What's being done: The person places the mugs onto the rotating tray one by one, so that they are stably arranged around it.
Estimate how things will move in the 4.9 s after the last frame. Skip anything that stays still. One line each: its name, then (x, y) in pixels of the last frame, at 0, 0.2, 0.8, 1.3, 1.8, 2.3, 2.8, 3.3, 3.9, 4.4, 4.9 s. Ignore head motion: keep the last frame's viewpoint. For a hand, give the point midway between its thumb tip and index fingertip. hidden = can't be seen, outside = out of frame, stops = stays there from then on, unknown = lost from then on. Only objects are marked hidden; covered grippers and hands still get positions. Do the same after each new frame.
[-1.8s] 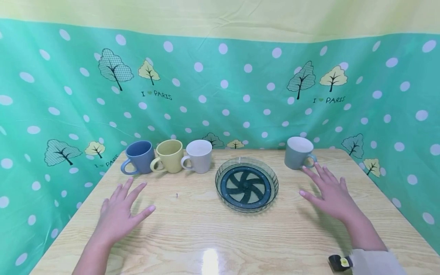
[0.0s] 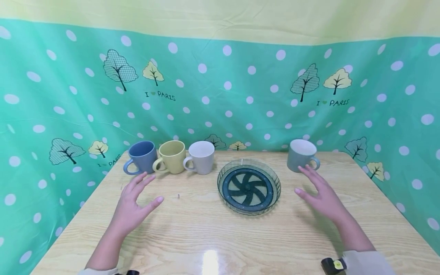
left hand: (154, 188) (155, 188) (153, 185) (150, 182) (142, 180) (132, 180) (126, 177) (124, 174) (124, 171) stops
right hand: (297, 179) (296, 179) (293, 179) (291, 180) (290, 181) (286, 184) (283, 185) (280, 185) stops

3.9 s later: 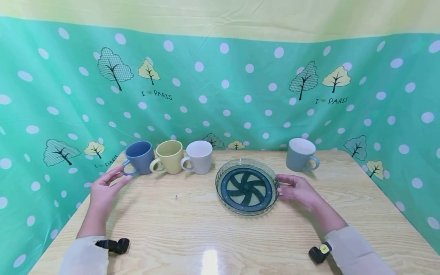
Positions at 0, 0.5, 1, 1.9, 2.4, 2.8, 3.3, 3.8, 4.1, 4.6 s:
dark blue mug: (140, 157) (140, 157) (140, 157) (140, 158) (138, 159) (133, 162) (132, 164) (132, 164) (132, 163) (131, 160)
left hand: (120, 172) (117, 170) (120, 170) (121, 168) (119, 171) (114, 175) (112, 177) (110, 178) (110, 178) (108, 175)

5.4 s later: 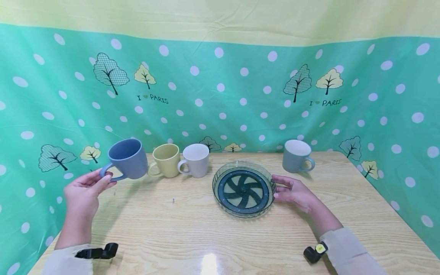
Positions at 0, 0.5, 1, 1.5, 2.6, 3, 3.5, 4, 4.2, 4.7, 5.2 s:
dark blue mug: (129, 159) (135, 159) (143, 161) (149, 162) (165, 163) (170, 163) (179, 164) (191, 167) (195, 167) (205, 171) (212, 173)
left hand: (102, 172) (107, 172) (115, 173) (121, 175) (135, 175) (140, 174) (150, 174) (161, 176) (167, 176) (176, 177) (183, 180)

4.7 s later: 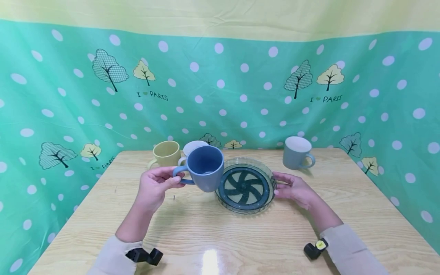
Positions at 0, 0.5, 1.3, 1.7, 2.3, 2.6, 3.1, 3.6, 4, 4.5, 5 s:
dark blue mug: (206, 168) (213, 170) (225, 175) (230, 176) (241, 178) (245, 180) (252, 185) (254, 188) stops
left hand: (177, 174) (184, 177) (197, 179) (201, 181) (213, 181) (217, 184) (224, 187) (226, 190) (228, 192) (230, 195) (232, 200)

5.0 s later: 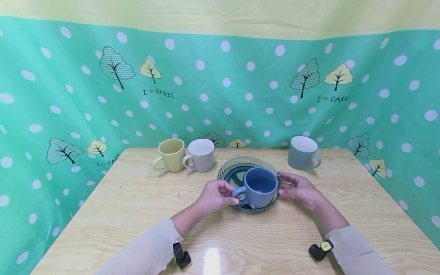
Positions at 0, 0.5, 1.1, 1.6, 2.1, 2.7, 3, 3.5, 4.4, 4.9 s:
left hand: (236, 199) (237, 201) (237, 200) (226, 196) (216, 194) (202, 190) (197, 188) (184, 185) (173, 184) (166, 181)

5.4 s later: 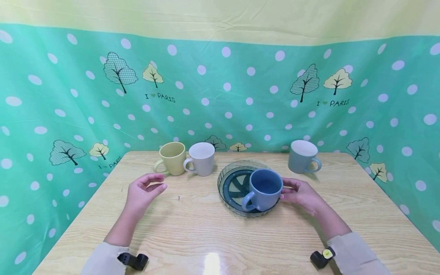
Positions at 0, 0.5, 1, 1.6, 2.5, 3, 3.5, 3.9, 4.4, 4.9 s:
yellow mug: (173, 159) (173, 159) (173, 159) (173, 159) (173, 159) (172, 159) (173, 159) (173, 159) (171, 161) (167, 167)
left hand: (160, 181) (154, 177) (152, 172) (151, 168) (154, 167) (153, 167) (153, 167) (154, 168) (152, 171) (144, 175)

